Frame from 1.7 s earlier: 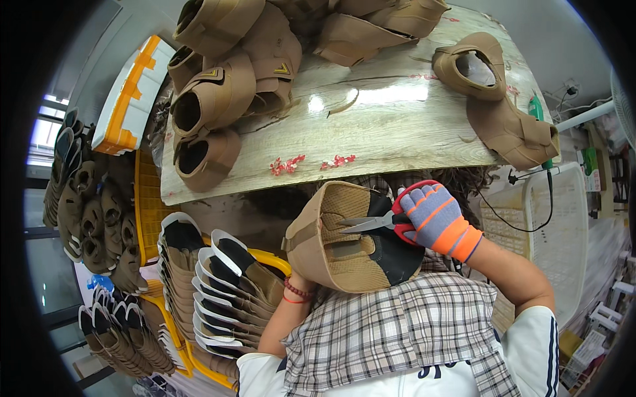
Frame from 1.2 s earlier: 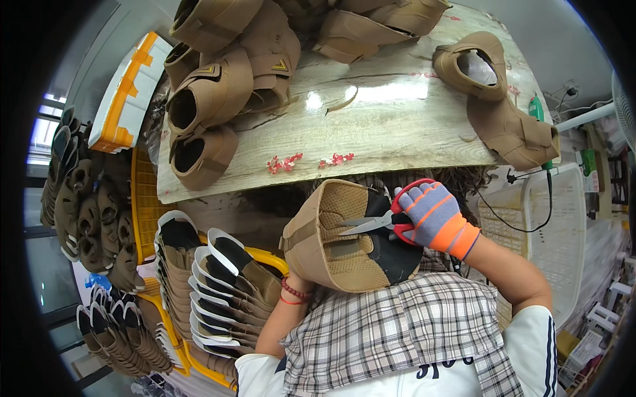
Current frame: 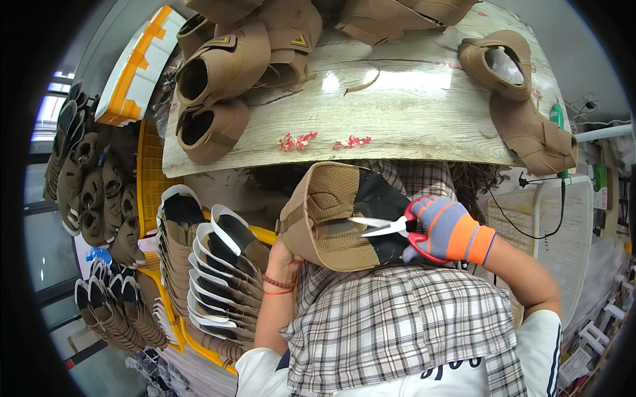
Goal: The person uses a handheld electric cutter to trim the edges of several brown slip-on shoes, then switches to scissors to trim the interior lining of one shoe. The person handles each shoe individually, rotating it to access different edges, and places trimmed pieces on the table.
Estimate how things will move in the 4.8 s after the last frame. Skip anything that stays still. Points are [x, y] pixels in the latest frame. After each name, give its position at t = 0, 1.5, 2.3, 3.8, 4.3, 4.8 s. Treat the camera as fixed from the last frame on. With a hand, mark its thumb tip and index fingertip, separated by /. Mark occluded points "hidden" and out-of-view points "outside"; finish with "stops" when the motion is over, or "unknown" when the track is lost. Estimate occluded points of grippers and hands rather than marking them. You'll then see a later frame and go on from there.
red-handled scissors: [400, 226] [362, 240] [365, 242] [396, 234] [396, 220] [395, 220]
brown shoe upper: [343, 216] [342, 236] [344, 237] [348, 232] [352, 221] [348, 226]
left hand: [302, 222]/[306, 214] [312, 257]/[315, 247] [315, 257]/[317, 246] [310, 246]/[310, 235] [298, 207]/[313, 199] [307, 210]/[312, 198]
right hand: [412, 241]/[417, 220] [383, 237]/[385, 225] [371, 271]/[395, 237] [399, 255]/[414, 235] [406, 205]/[411, 249] [402, 233]/[416, 229]

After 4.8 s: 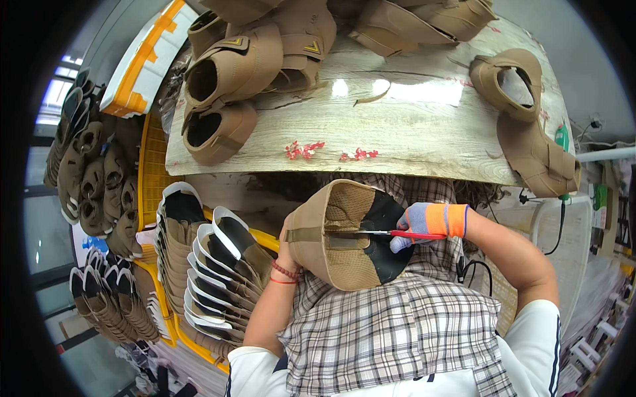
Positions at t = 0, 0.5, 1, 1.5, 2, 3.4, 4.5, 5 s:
red-handled scissors: [396, 233] [369, 231] [365, 231] [363, 241] [458, 237] [433, 254] [398, 229] [404, 259]
brown shoe upper: [348, 234] [336, 234] [337, 234] [333, 231] [371, 157] [415, 128] stops
brown shoe upper: [234, 65] [234, 65] [234, 65] [234, 65] [234, 65] [324, 258] [351, 245] [351, 253]
left hand: [308, 216]/[314, 205] [301, 216]/[304, 201] [304, 208]/[311, 205] [304, 211]/[303, 197] [351, 233]/[364, 189] [244, 241]/[261, 238] [294, 226]/[308, 225] [293, 223]/[307, 221]
right hand: [402, 246]/[415, 243] [358, 239]/[399, 253] [366, 244]/[389, 253] [355, 261]/[385, 250] [442, 253]/[452, 233] [437, 264]/[449, 245] [413, 242]/[419, 223] [414, 247]/[427, 289]

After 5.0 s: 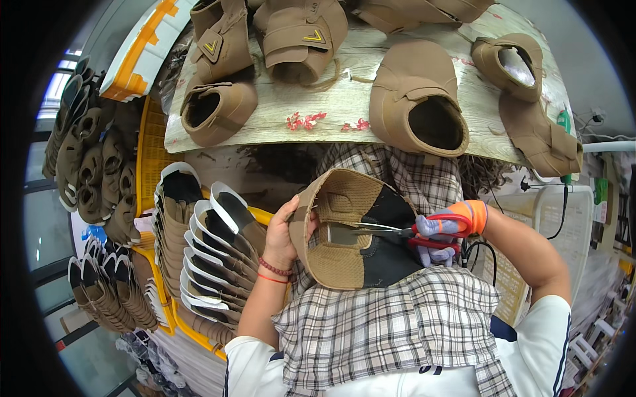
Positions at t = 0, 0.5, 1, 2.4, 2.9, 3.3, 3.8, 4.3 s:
red-handled scissors: [407, 232] [398, 226] [392, 228] [381, 240] [358, 243] [374, 229] [361, 245] [377, 218]
brown shoe upper: [353, 229] [351, 228] [351, 230] [340, 235] stops
left hand: [293, 197]/[307, 195] [294, 200]/[311, 196] [295, 201]/[309, 198] [303, 258]/[308, 254] [307, 254]/[310, 250] [312, 254]/[316, 250] stops
right hand: [418, 218]/[432, 266] [405, 209]/[424, 259] [408, 246]/[417, 251] [397, 251]/[402, 229] [379, 235]/[378, 225] [385, 250]/[398, 222] [369, 279]/[390, 239] [384, 236]/[395, 216]

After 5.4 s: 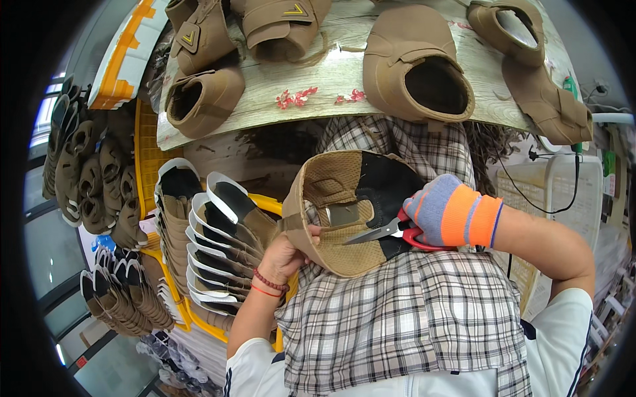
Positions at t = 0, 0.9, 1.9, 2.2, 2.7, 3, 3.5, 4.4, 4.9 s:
red-handled scissors: [396, 228] [394, 223] [382, 203] [410, 206] [389, 212] [370, 220] [391, 199] [440, 200] [441, 195]
brown shoe upper: [350, 212] [349, 212] [349, 211] [350, 215] [348, 216] [346, 217] [348, 211] [441, 61] [421, 48]
brown shoe upper: [283, 23] [283, 23] [283, 23] [283, 23] [283, 23] [283, 23] [283, 23] [283, 23] outside
left hand: [314, 234]/[316, 230] [315, 234]/[317, 229] [317, 235]/[321, 229] [316, 240]/[321, 231] [318, 239]/[321, 229] [317, 238]/[320, 230] [316, 239]/[318, 229] [462, 98]/[480, 83] [304, 25]/outside
right hand: [418, 236]/[420, 216] [419, 226]/[420, 207] [394, 219]/[406, 192] [418, 242]/[435, 195] [402, 238]/[417, 207] [386, 238]/[399, 210] [392, 230]/[413, 204] [433, 216]/[439, 213] [434, 211]/[434, 209]

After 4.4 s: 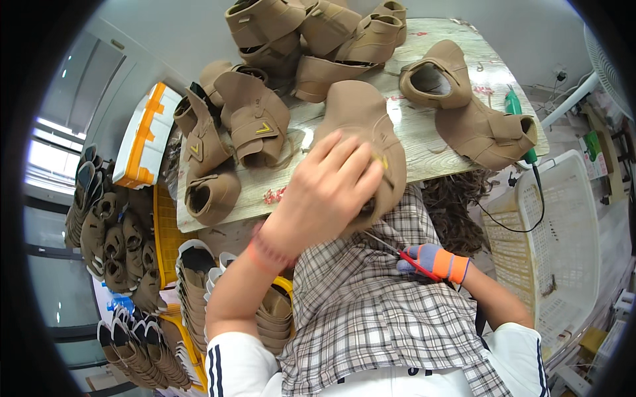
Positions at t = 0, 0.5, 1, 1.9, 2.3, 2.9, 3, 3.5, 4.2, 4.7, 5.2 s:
red-handled scissors: [402, 255] [404, 250] [402, 252] [368, 244] [368, 244] [372, 240] [375, 233] [361, 233] [362, 231] [368, 270] [363, 272]
brown shoe upper: [254, 117] [255, 114] [252, 112] [336, 261] [338, 261] [337, 264] [335, 263] [330, 255] [327, 253] [327, 263] [329, 264]
left hand: [358, 182]/[371, 166] [269, 143]/[276, 107] [232, 133]/[240, 115] [289, 261]/[294, 253] [289, 263]/[299, 251] [283, 262]/[295, 248] [282, 260]/[293, 247] [279, 258]/[291, 249] [277, 258]/[289, 248] [304, 286]/[299, 281] [306, 288]/[298, 282]
right hand: [395, 269]/[407, 265] [397, 265]/[402, 263] [393, 270]/[408, 262] [383, 250]/[381, 232] [381, 249]/[379, 233] [385, 245]/[384, 229] [387, 241]/[388, 226] [373, 240]/[373, 223] [368, 245]/[378, 226] [381, 275]/[383, 258] [375, 276]/[376, 261]

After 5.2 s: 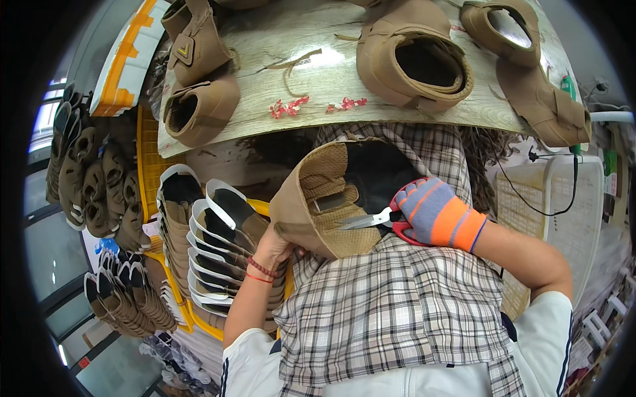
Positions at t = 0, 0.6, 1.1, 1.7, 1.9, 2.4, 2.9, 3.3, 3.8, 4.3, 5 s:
red-handled scissors: [386, 217] [382, 213] [384, 214] [351, 208] [352, 204] [354, 208] [359, 207] [365, 190] [362, 185] [356, 190] [392, 188]
left hand: [311, 229]/[302, 220] [310, 228]/[302, 219] [309, 228]/[301, 218] [305, 228]/[302, 216] [304, 229]/[303, 217] [305, 229]/[303, 216] [306, 228]/[304, 216] [274, 198]/[283, 185] [287, 178]/[297, 161] [274, 184]/[286, 173] [295, 176]/[301, 161]
right hand: [399, 225]/[403, 207] [396, 223]/[398, 203] [398, 220]/[398, 203] [370, 206]/[375, 193] [371, 209]/[378, 195] [369, 229]/[380, 199] [371, 233]/[396, 210] [361, 206]/[397, 211] [354, 197]/[394, 210] [346, 207]/[387, 206] [397, 178]/[412, 218]

